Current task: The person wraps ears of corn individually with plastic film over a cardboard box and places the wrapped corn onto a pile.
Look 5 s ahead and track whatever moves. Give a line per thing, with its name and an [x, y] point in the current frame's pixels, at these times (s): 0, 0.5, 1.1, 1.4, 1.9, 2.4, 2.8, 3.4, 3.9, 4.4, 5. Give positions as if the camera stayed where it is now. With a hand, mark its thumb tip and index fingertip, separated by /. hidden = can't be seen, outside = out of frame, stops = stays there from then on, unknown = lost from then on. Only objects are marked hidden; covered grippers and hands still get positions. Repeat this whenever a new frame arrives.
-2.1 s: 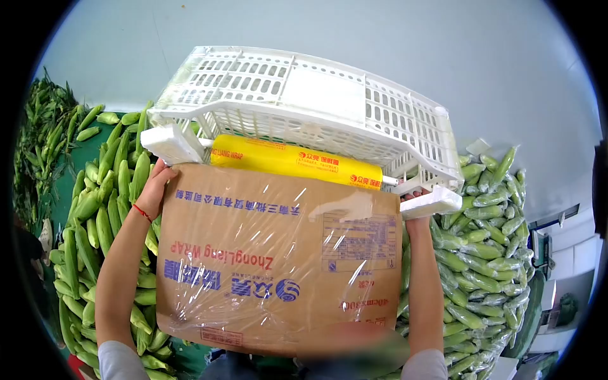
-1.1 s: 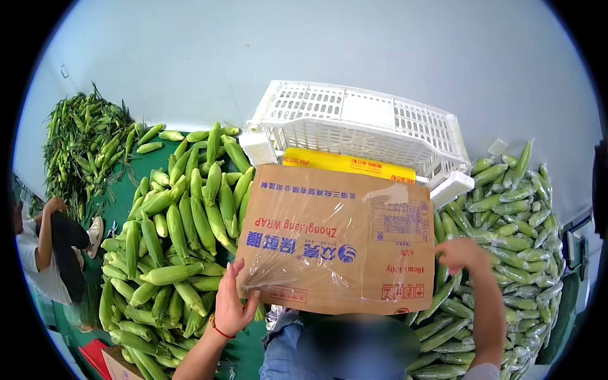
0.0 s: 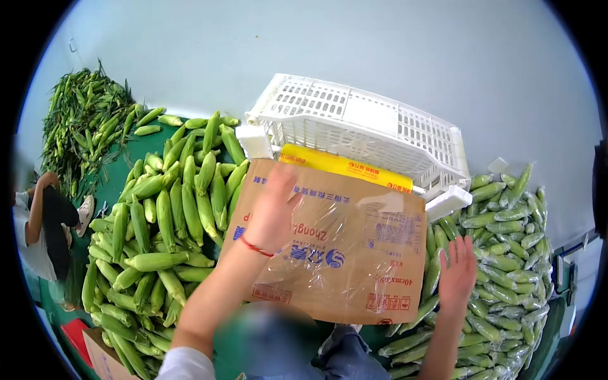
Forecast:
ear of green corn: hidden hidden hidden hidden [220, 279] [301, 305] [341, 290] [332, 276] [321, 231] [378, 300] [366, 283]
left hand: [281, 173]/[284, 163] [230, 122]/[235, 129] [246, 278]/[248, 267] [242, 305]/[245, 301] [230, 299]/[209, 283] [265, 323]/[275, 288] [326, 296]/[339, 279] [320, 262]/[317, 256] [328, 213]/[334, 184] [351, 240]/[359, 210] [296, 251]/[300, 250]
right hand: [471, 251]/[463, 237] [497, 324]/[474, 298] [378, 304]/[378, 301] [403, 320]/[400, 319] [380, 318]/[380, 318] [380, 317]/[380, 317] [355, 286]/[364, 275] [349, 266]/[357, 273] [332, 252]/[331, 221] [381, 316]/[377, 301] [386, 295]/[391, 276]

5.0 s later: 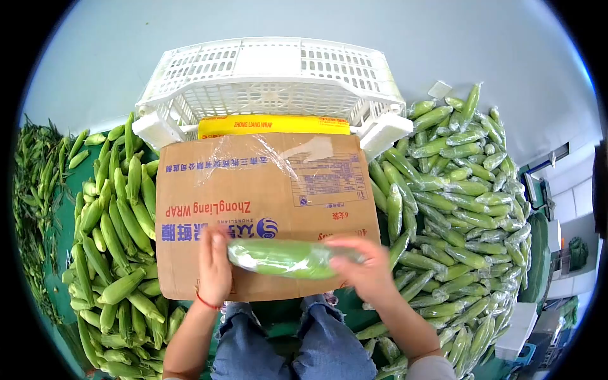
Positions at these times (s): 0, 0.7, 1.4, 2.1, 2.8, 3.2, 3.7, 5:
ear of green corn: [290, 258] [404, 269] [503, 243] hidden hidden hidden hidden hidden
brown printed cardboard box: [266, 214] [266, 214] [266, 212] [258, 215] [257, 216] [263, 215] [265, 217] [271, 228]
left hand: [216, 235]/[224, 232] [350, 304]/[360, 265] [351, 153]/[354, 134] [351, 141]/[344, 138] [350, 138]/[335, 139] [353, 140]/[342, 140] [355, 146]/[348, 142] [160, 283]/[156, 264]
right hand: [328, 262]/[328, 237] [404, 268]/[387, 253] [382, 172]/[393, 160] [370, 151]/[381, 139] [363, 159]/[375, 150] [360, 153]/[371, 151] [359, 150]/[369, 151] [361, 166]/[367, 151]

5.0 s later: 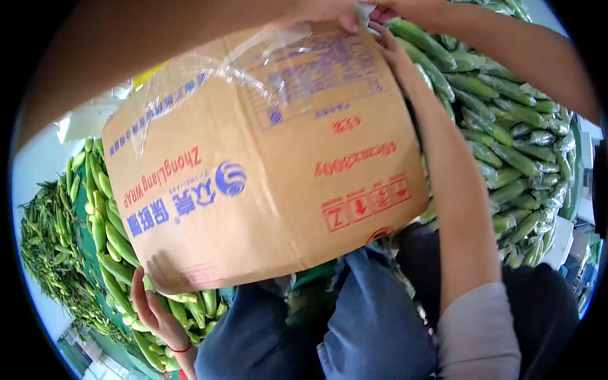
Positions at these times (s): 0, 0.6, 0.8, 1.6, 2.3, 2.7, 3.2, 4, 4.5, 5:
brown printed cardboard box: [266, 157] [255, 157] [257, 149] [234, 154] [232, 149] [235, 146] [235, 145] [232, 145] [228, 155] [234, 153]
left hand: [146, 293]/[136, 272] [154, 273]/[132, 255] [147, 242]/[128, 224] [140, 243]/[127, 231] [141, 246]/[125, 233] [141, 246]/[124, 233] [141, 247]/[124, 233] [141, 246]/[124, 233] [135, 216]/[109, 188] [132, 150]/[124, 140]
right hand: [363, 41]/[365, 22] [374, 43]/[367, 41] [390, 42]/[394, 45] [370, 74]/[384, 78] [370, 74]/[383, 70] [370, 75]/[387, 66] [373, 76]/[386, 63] [370, 75]/[382, 73] [305, 121]/[303, 79] [316, 59]/[311, 63]

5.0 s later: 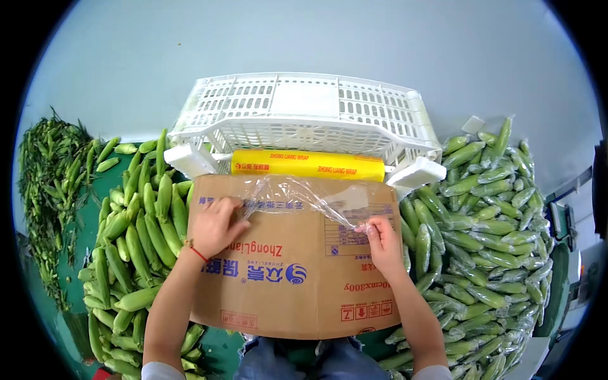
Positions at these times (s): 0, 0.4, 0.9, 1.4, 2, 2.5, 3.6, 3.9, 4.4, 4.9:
left hand: [241, 220]/[239, 210] [213, 263]/[212, 260] [168, 207]/[169, 199] [201, 157]/[205, 156] [204, 157]/[207, 156] [205, 156]/[209, 155] [195, 289]/[185, 276] [193, 283]/[185, 270] [197, 284]/[187, 268] [221, 294]/[221, 291]
right hand: [369, 227]/[365, 227] [397, 271]/[395, 270] [434, 211]/[431, 205] [417, 166]/[413, 161] [412, 162]/[408, 157] [403, 165]/[399, 155] [390, 290]/[395, 277] [392, 287]/[397, 277] [397, 284]/[397, 276] [367, 301]/[368, 293]

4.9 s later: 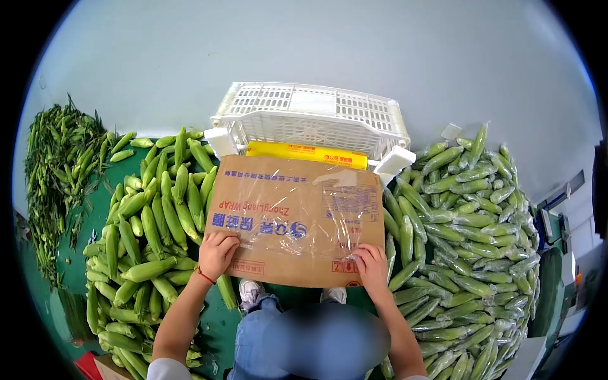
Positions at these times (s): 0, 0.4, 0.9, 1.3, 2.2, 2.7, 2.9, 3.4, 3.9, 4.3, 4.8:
ear of green corn: [227, 292] [227, 292] hidden hidden [225, 279] [276, 262] [307, 250] [288, 237] [292, 247] [291, 267] [310, 249]
left hand: [236, 246]/[237, 242] [215, 270]/[215, 267] [330, 187]/[328, 167] [326, 184]/[323, 164] [237, 285]/[212, 274] [251, 277]/[263, 256] [296, 255]/[314, 237] [262, 215]/[262, 212] [288, 228]/[283, 202] [289, 205]/[292, 171] [296, 203]/[300, 198]
right hand: [355, 259]/[355, 252] [364, 280]/[365, 280] [355, 274]/[354, 271] [356, 274]/[355, 271] [352, 272]/[352, 271] [352, 274]/[351, 273] [356, 279]/[358, 272] [304, 227]/[310, 220] [296, 254]/[301, 235] [302, 277]/[301, 252] [319, 231]/[280, 253]

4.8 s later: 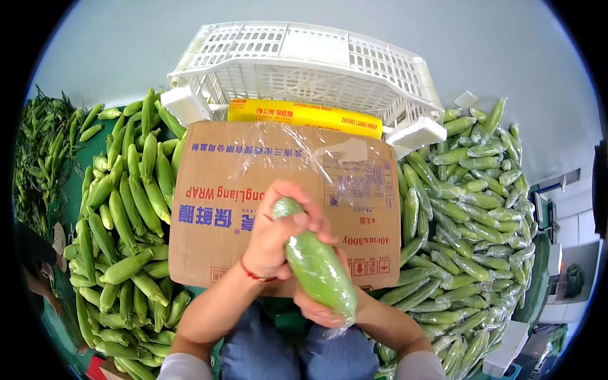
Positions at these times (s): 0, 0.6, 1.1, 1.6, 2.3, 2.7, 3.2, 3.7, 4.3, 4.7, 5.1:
ear of green corn: [316, 266] [394, 264] hidden hidden hidden hidden hidden hidden hidden hidden hidden
ear of green corn: [127, 266] [127, 266] [127, 266] [127, 266] [129, 274] [303, 265] [275, 244] [292, 273] [291, 310] [325, 263] [305, 271]
left hand: [297, 210]/[301, 196] [344, 297]/[352, 253] [268, 261]/[280, 236] [210, 169]/[209, 169] [133, 298]/[115, 277] [284, 294]/[301, 265] [186, 258]/[188, 253] [284, 271]/[272, 231] [278, 181]/[285, 137] [308, 211]/[294, 153] [256, 213]/[262, 219]
right hand: [329, 243]/[274, 280] [444, 240]/[437, 207] [524, 253]/[523, 245] [379, 207]/[379, 206] [359, 287]/[360, 286] [360, 296]/[365, 294] [310, 237]/[320, 229] [301, 268]/[315, 249] [325, 323]/[311, 285] [346, 256]/[305, 276] [347, 309]/[346, 274]

